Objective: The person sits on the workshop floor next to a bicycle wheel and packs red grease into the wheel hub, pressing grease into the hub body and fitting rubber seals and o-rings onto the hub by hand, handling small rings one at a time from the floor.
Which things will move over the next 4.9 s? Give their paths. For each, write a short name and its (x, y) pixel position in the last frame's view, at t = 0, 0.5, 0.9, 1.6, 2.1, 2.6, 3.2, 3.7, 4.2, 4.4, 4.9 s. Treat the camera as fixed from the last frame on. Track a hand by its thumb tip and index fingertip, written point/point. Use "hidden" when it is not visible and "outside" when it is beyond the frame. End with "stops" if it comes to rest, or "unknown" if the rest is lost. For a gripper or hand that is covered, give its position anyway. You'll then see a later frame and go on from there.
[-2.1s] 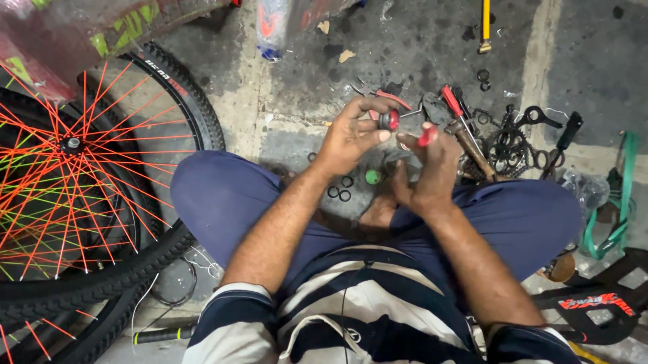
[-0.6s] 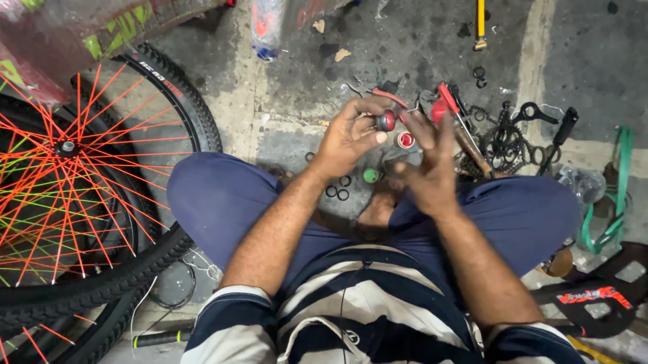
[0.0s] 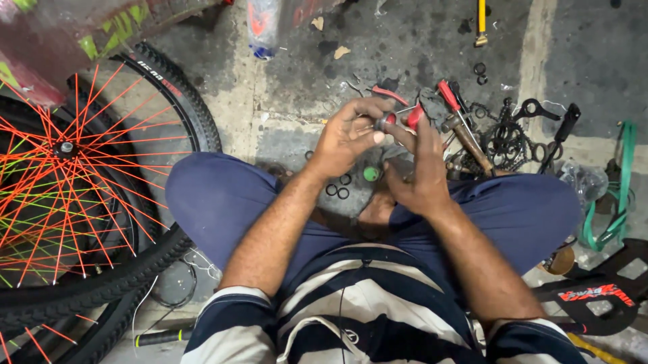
black metal bearing cup: (387, 120) (386, 124) (383, 124) (372, 126) (375, 130) (382, 122) (338, 135) (319, 141) (319, 141) hidden hidden
black metal bearing cup: hidden hidden hidden hidden hidden hidden (339, 167) (345, 179) (369, 120) (377, 98) (382, 113)
left hand: (380, 137)/(379, 117) (380, 138)/(384, 114) (380, 137)/(384, 115) (359, 106)/(382, 121) (367, 111)/(382, 130) (376, 137)/(377, 109) (322, 134)/(321, 129) (348, 166)/(353, 154) (369, 110)/(371, 106) (367, 91)/(376, 85) (370, 116)/(379, 92)
right hand: (392, 164)/(423, 118) (397, 168)/(412, 125) (394, 171)/(419, 114) (392, 169)/(409, 130) (392, 163)/(415, 120) (440, 164)/(418, 116) (403, 162)/(431, 118) (415, 148)/(430, 118) (462, 136)/(451, 100) (460, 156)/(469, 98) (384, 169)/(432, 114)

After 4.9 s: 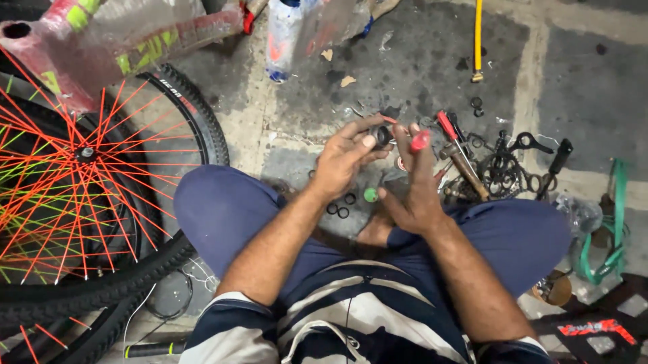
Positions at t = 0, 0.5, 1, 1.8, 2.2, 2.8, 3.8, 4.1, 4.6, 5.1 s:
black metal bearing cup: (380, 135) (382, 138) (384, 143) (381, 147) stops
left hand: (368, 138)/(378, 117) (376, 148)/(382, 123) (377, 151)/(386, 128) (374, 161)/(379, 134) (371, 161)/(373, 134) (372, 162)/(372, 135) (371, 164)/(371, 142) (372, 164)/(372, 142) (374, 168)/(376, 138) (372, 165)/(374, 145)
right hand: (380, 188)/(424, 137) (397, 171)/(402, 135) (401, 176)/(419, 141) (396, 178)/(421, 139) (395, 187)/(420, 132) (394, 183)/(421, 148) (392, 182)/(417, 144) (386, 189)/(410, 143) (377, 205)/(392, 156) (389, 196)/(425, 140)

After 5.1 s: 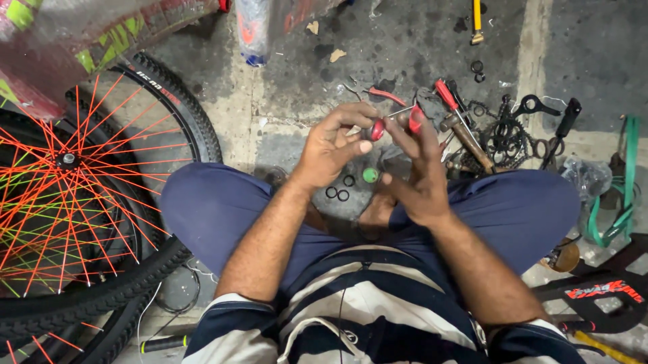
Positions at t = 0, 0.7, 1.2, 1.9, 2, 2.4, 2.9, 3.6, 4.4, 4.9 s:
black metal bearing cup: (374, 129) (376, 129) (377, 137) (355, 117) (342, 129) hidden hidden hidden (327, 152) (327, 152)
left hand: (367, 147)/(367, 126) (370, 147)/(369, 128) (371, 150)/(376, 135) (358, 127)/(358, 103) (348, 131)/(348, 115) (330, 145)/(333, 137) (332, 145)/(331, 142) (339, 169)/(335, 158) (320, 179)/(320, 166) (335, 168)/(328, 164)
right hand: (386, 178)/(422, 116) (384, 180)/(390, 139) (391, 169)/(423, 109) (410, 151)/(437, 106) (405, 153)/(430, 108) (401, 155)/(422, 114) (419, 153)/(442, 115) (586, 194)/(644, 203) (479, 180)/(519, 171) (491, 137)/(531, 126)

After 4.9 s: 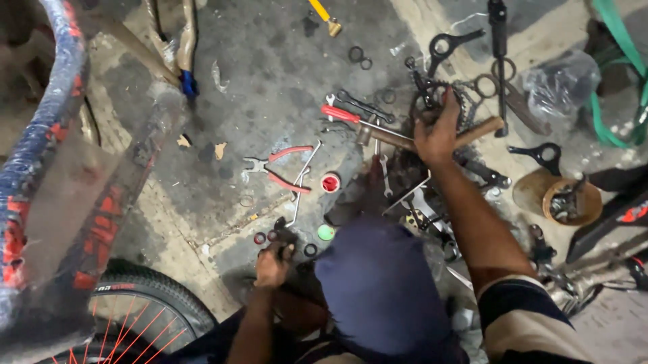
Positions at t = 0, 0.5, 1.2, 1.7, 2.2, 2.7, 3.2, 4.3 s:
black metal bearing cup: hidden hidden (283, 254) (280, 235) (278, 211) (238, 302) (236, 304) (253, 290)
left hand: (293, 243)/(286, 239) (286, 241)/(282, 244) (213, 263)/(216, 267) (286, 248)/(283, 234) (279, 207)/(278, 197) (236, 313)/(233, 275) (243, 312)/(232, 281) (256, 302)/(247, 272)
right hand: (419, 116)/(453, 79) (364, 114)/(379, 71) (384, 189)/(398, 154) (432, 170)/(441, 133) (549, 287)/(445, 209) (297, 339)/(249, 300) (266, 356)/(243, 309) (304, 362)/(285, 283)

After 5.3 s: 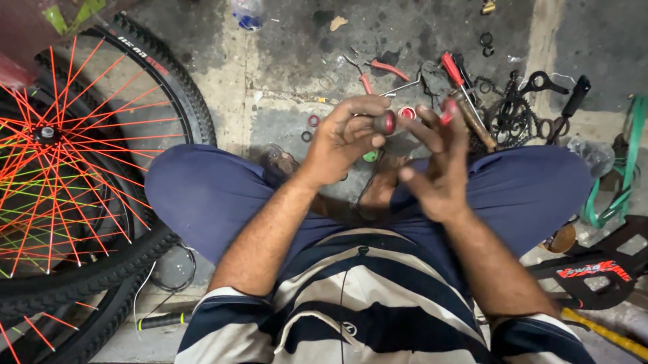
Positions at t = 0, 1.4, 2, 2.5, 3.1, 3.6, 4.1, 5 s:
black metal bearing cup: (386, 122) (386, 119) (380, 115) (374, 111) (370, 113) stops
left hand: (379, 141)/(379, 111) (375, 135)/(376, 108) (371, 130)/(373, 110) (366, 129)/(362, 105) (361, 130)/(362, 105) (363, 131)/(364, 100) (365, 130)/(361, 95) (366, 134)/(362, 109)
right hand: (392, 176)/(436, 111) (389, 178)/(435, 125) (391, 151)/(417, 103) (376, 168)/(394, 118) (384, 166)/(418, 94) (394, 146)/(424, 99) (382, 162)/(415, 106) (385, 170)/(411, 107)

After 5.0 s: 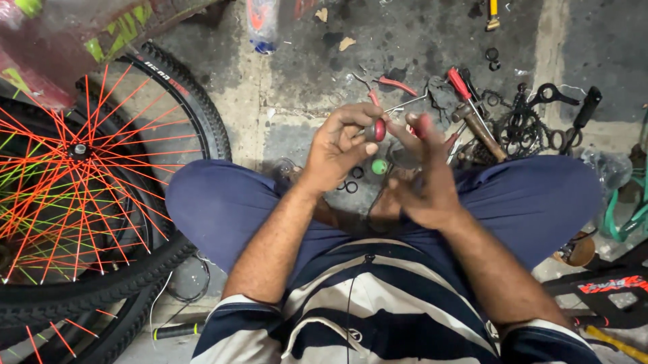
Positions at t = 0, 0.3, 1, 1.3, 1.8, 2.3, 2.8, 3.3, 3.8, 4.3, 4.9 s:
black metal bearing cup: (376, 130) (373, 127) (371, 123) (365, 117) (349, 120) (350, 130) (351, 141) (351, 152) hidden hidden hidden
black metal bearing cup: hidden hidden hidden hidden hidden hidden (321, 140) (353, 105) (386, 124) (380, 126) (389, 135)
left hand: (373, 148)/(368, 125) (369, 146)/(365, 124) (369, 144)/(365, 121) (366, 137)/(358, 115) (356, 127)/(347, 100) (340, 152)/(335, 132) (332, 145)/(322, 133) (364, 108)/(359, 98) (380, 139)/(381, 113) (381, 141)/(378, 113) (383, 150)/(390, 122)
right hand: (391, 182)/(415, 122) (397, 179)/(423, 132) (392, 182)/(424, 129) (401, 189)/(422, 119) (415, 146)/(451, 96) (426, 128)/(448, 85) (501, 98)/(438, 79) (458, 136)/(433, 91) (412, 173)/(412, 105) (386, 175)/(394, 123) (430, 163)/(410, 140)

